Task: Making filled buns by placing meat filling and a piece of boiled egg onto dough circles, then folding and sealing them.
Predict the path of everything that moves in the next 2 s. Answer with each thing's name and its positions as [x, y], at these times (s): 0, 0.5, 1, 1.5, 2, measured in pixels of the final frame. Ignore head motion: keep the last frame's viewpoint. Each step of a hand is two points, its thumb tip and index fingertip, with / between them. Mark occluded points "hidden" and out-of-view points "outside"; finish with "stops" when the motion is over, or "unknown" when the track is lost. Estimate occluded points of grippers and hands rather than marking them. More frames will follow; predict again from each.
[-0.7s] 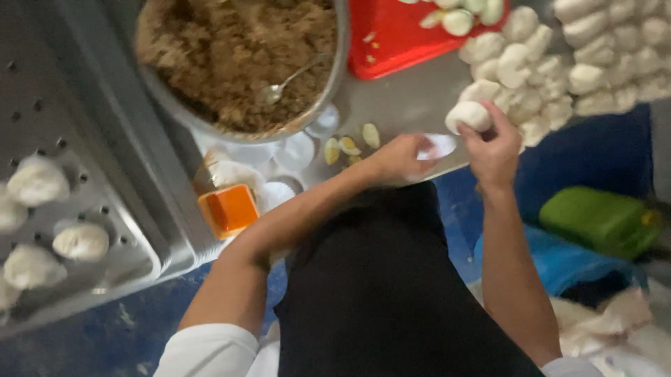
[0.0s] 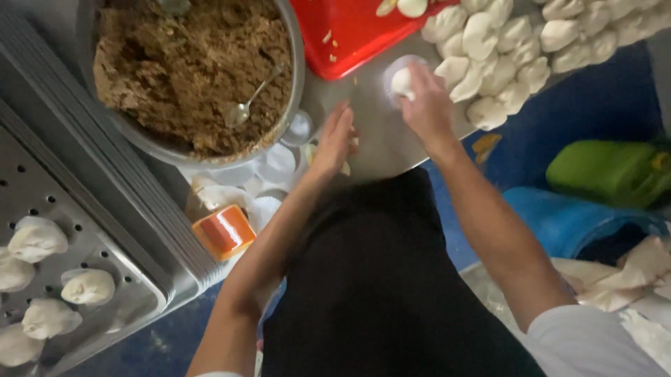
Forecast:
white dough piece: [453, 73] [464, 88] [424, 117] [484, 159] [307, 221]
small white dough piece: hidden hidden [410, 111] [424, 119] [424, 119]
left hand: [351, 117]/[351, 107] [329, 134]/[341, 128] [383, 105]/[391, 110] [412, 91]/[422, 88] [267, 138]/[304, 56]
right hand: [400, 103]/[412, 69] [461, 100]/[473, 84] [448, 115]/[443, 115] [525, 148]/[492, 139] [276, 147]/[300, 75]

